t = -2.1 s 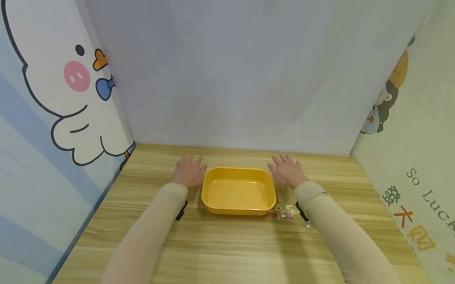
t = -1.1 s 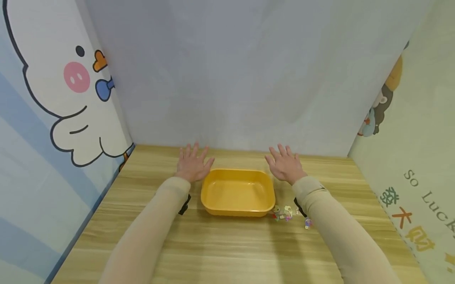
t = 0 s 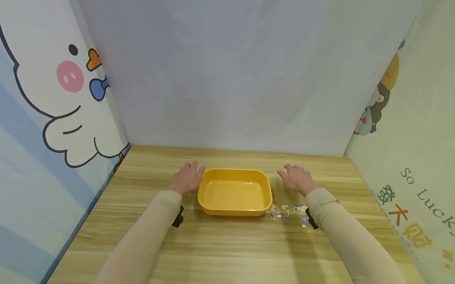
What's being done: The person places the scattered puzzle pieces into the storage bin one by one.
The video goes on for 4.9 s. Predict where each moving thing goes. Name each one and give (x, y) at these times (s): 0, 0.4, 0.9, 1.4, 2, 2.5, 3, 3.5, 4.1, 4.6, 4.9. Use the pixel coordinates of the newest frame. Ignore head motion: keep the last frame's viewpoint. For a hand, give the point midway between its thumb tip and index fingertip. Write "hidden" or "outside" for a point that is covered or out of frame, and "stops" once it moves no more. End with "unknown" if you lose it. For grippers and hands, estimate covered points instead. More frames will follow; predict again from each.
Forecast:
long pale yellow puzzle piece: (285, 208) (285, 208) (285, 208) (285, 208) (285, 208) (284, 208) (284, 208) (284, 207) (285, 202) (278, 186) (269, 181)
left hand: (200, 163) (200, 167) (200, 173) (200, 179) (199, 180) (199, 180) (199, 181) (199, 183) stops
right hand: (277, 167) (281, 174) (277, 183) (279, 196) (279, 203) (278, 204) (279, 205) (278, 204) (278, 197) (271, 181) (264, 176)

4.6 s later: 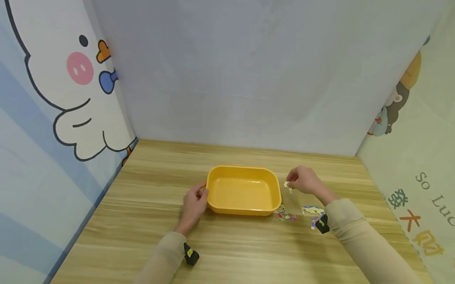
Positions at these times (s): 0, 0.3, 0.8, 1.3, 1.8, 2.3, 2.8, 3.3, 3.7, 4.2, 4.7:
long pale yellow puzzle piece: (288, 186) (279, 181) (267, 178) (255, 178) (242, 179) (234, 183) (224, 183) (221, 186) stops
right hand: (281, 181) (274, 176) (262, 173) (251, 173) (238, 174) (231, 178) (223, 179) stops

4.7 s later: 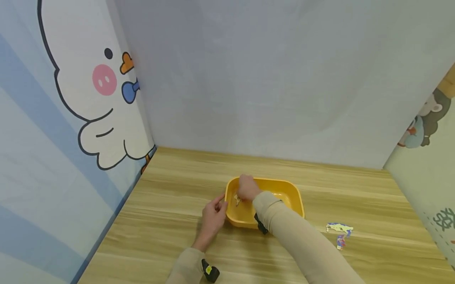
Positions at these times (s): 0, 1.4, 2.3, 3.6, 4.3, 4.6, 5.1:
right hand: (238, 189) (270, 178) (300, 196) (299, 223) (299, 221) (300, 220) (304, 217)

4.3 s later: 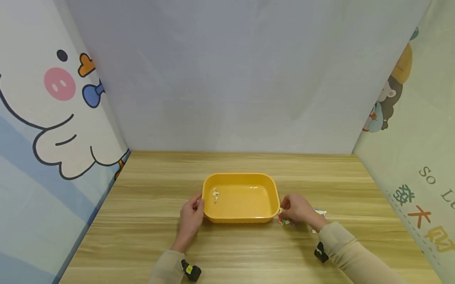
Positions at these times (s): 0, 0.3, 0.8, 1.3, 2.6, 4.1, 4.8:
small white puzzle piece: (282, 211) (283, 210) (286, 208) (288, 198) (274, 184) (240, 188) (231, 188)
right hand: (275, 208) (276, 207) (280, 203) (282, 193) (269, 178) (237, 183) (228, 183)

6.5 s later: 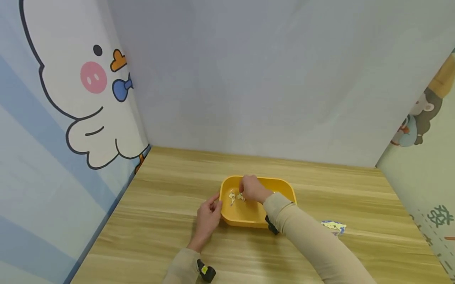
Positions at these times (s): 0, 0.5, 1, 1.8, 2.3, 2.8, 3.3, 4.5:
right hand: (239, 190) (238, 192) (238, 193) (242, 188) (247, 185) (260, 182) (282, 183) (299, 202)

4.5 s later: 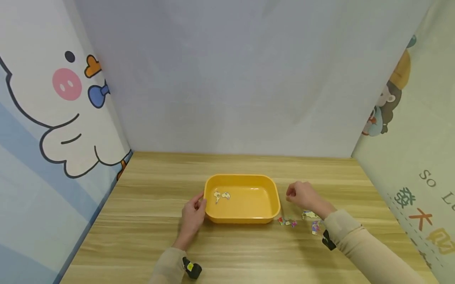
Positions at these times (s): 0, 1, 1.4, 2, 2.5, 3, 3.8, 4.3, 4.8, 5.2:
red and green puzzle piece: (281, 221) (281, 221) (281, 221) (281, 220) (281, 221) (280, 221) (285, 215) (288, 208) (289, 204) (289, 201)
right hand: (281, 195) (278, 209) (276, 213) (274, 217) (275, 216) (274, 213) (278, 209) (281, 203) (283, 199) (282, 195)

